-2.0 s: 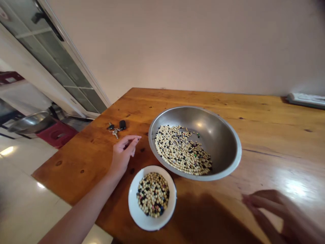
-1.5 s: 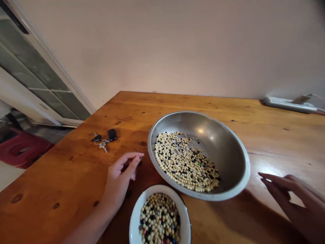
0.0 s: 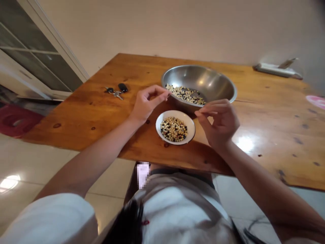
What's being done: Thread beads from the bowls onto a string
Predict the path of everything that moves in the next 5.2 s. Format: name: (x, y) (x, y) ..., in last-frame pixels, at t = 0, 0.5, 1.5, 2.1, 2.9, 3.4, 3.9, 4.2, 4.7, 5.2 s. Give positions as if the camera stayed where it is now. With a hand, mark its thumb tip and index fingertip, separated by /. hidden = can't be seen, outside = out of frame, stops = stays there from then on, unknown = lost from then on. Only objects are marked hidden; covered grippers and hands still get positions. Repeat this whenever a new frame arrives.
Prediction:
thin beading string: hidden (182, 113) (182, 118) (182, 119) (181, 119) (183, 120) (185, 120) (186, 122) (188, 116) (182, 107)
small cream bead: (196, 113) (187, 114) (187, 117) (186, 116) (182, 119) (181, 121) hidden hidden hidden hidden
left hand: (169, 95)/(170, 97) (180, 114)/(176, 118) (175, 119)/(174, 123) (175, 120)/(175, 124) (177, 119)/(178, 122) (179, 122)/(182, 119) (178, 121)/(181, 122) (177, 123)/(181, 123) (178, 119)/(181, 120) (175, 112)/(176, 115)
right hand: (196, 115)/(201, 113) (190, 119)/(189, 114) (188, 122)/(187, 112) (186, 120)/(187, 114) (184, 122)/(183, 115) (185, 122)/(184, 116) (190, 120)/(186, 115) (189, 121)/(188, 116) (207, 91)/(203, 91) (200, 97)/(200, 101)

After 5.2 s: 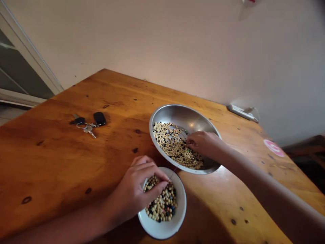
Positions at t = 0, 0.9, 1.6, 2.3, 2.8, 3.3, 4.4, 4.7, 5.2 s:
thin beading string: (174, 172) (175, 184) (173, 179) (173, 178) (173, 177) (172, 176) (171, 176) (171, 175) (175, 185)
small cream bead: hidden (191, 179) (182, 170) (181, 169) (182, 167) (180, 167) (179, 166) (177, 169) (182, 185)
left hand: (165, 181)/(166, 183) (157, 185)/(163, 187) (157, 180)/(159, 185) (156, 180)/(158, 187) (156, 179)/(158, 185) (156, 178)/(157, 185) (156, 178)/(158, 183) (157, 177)/(158, 182) (161, 186)/(165, 190)
right hand: (190, 143)/(189, 145) (189, 185)/(194, 182) (186, 180)/(184, 170) (186, 180)/(182, 169) (187, 179)/(184, 167) (187, 180)/(182, 168) (186, 179)/(181, 165) (186, 182)/(178, 174) (187, 186)/(183, 183)

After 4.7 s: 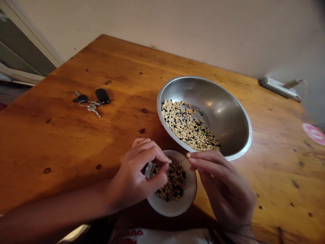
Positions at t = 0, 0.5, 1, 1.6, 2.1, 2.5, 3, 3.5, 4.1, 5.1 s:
thin beading string: (180, 161) (185, 173) (188, 181) (184, 178) (188, 177) (188, 176) (187, 176) (188, 175) (186, 173) (184, 169)
small cream bead: (188, 155) (195, 174) (182, 185) hidden hidden hidden hidden hidden hidden hidden
small cream bead: hidden hidden hidden hidden hidden hidden (215, 151) (204, 173) (192, 172) (192, 167)
left hand: (164, 162)/(165, 168) (169, 171)/(173, 176) (171, 184)/(179, 178) (174, 190)/(182, 176) (176, 178)/(180, 180) (176, 178)/(182, 180) (176, 176)/(180, 179) (175, 174)/(177, 176) (174, 173)/(176, 175) (171, 169)/(175, 173)
right hand: (199, 170)/(190, 162) (199, 174)/(196, 173) (197, 181)/(196, 179) (189, 181)/(187, 184) (216, 160)/(211, 144) (211, 156)/(201, 151) (219, 155)/(216, 149) (205, 175)/(213, 163) (196, 173)/(200, 165) (198, 177)/(202, 168)

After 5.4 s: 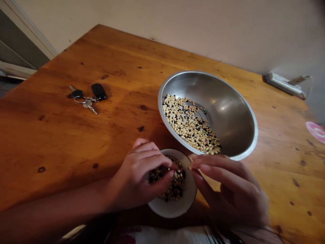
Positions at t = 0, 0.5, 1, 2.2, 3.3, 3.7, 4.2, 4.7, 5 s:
thin beading string: (184, 169) (185, 172) (186, 177) (187, 181) (190, 179) stops
small cream bead: (190, 167) (180, 172) (182, 177) hidden hidden hidden hidden hidden hidden
small cream bead: hidden hidden hidden hidden (214, 147) (213, 166) (200, 177) (206, 178) (202, 181)
left hand: (172, 169)/(173, 173) (173, 168)/(175, 173) (176, 175)/(178, 177) (178, 181)/(180, 182) (176, 177)/(180, 180) (175, 174)/(177, 175) (177, 176)/(178, 178) (175, 174)/(178, 174) (175, 173)/(178, 173)
right hand: (198, 176)/(202, 168) (195, 177)/(192, 174) (192, 180)/(191, 180) (194, 187)/(193, 178) (217, 153)/(216, 148) (211, 171)/(217, 168) (202, 175)/(205, 180) (205, 177)/(207, 183) (202, 177)/(203, 185)

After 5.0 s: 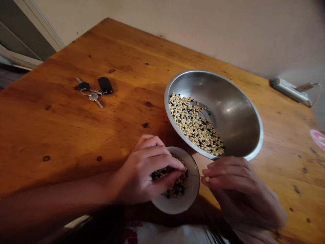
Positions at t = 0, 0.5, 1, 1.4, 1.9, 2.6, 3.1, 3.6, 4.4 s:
thin beading string: (194, 176) (195, 176) (195, 175) (195, 175) (194, 175) (194, 168) (189, 180) (189, 180) (199, 182)
small cream bead: (207, 179) (208, 177) (207, 177) (208, 178) (199, 178) (192, 182) (187, 184) (187, 186) (183, 170)
left hand: (179, 170)/(182, 170) (178, 169)/(183, 169) (177, 169)/(183, 170) (177, 168)/(183, 168) (177, 169)/(183, 169) (178, 175)/(185, 160) (184, 183)/(185, 180) (186, 189)/(186, 180) (180, 174)/(186, 167)
right hand: (207, 175)/(209, 183) (210, 175)/(209, 181) (210, 175)/(208, 180) (208, 175)/(206, 177) (207, 176)/(206, 176) (211, 179)/(209, 183) (193, 187)/(194, 188) (191, 189)/(191, 191) (222, 209)/(225, 220)

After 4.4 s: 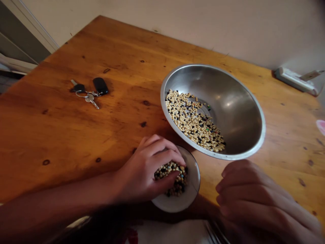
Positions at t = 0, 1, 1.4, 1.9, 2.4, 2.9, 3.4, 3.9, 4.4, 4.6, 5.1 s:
thin beading string: (198, 180) (187, 178) (184, 182) (181, 182) (180, 181) (181, 180) (183, 181) (188, 179) (185, 181) (185, 180) (182, 174)
small cream bead: (182, 168) (189, 175) (192, 178) (186, 175) (183, 171) (182, 172) (185, 178) hidden hidden hidden hidden
left hand: (179, 172)/(184, 165) (180, 180)/(178, 182) (180, 183)/(170, 191) (178, 187)/(168, 196) (178, 185)/(168, 195) (178, 184)/(168, 193) (182, 181)/(171, 186) (183, 181)/(180, 178) (182, 178)/(179, 181) (181, 178)/(180, 180) (174, 166)/(180, 171)
right hand: (222, 208)/(224, 220) (205, 176)/(198, 176) (189, 182)/(191, 179) (186, 180)/(188, 177) (183, 177)/(183, 172) (185, 177)/(181, 175) (187, 181)/(187, 177) (192, 188)/(195, 188) (188, 190)/(189, 186) (189, 187)/(189, 185) (184, 182)/(189, 181)

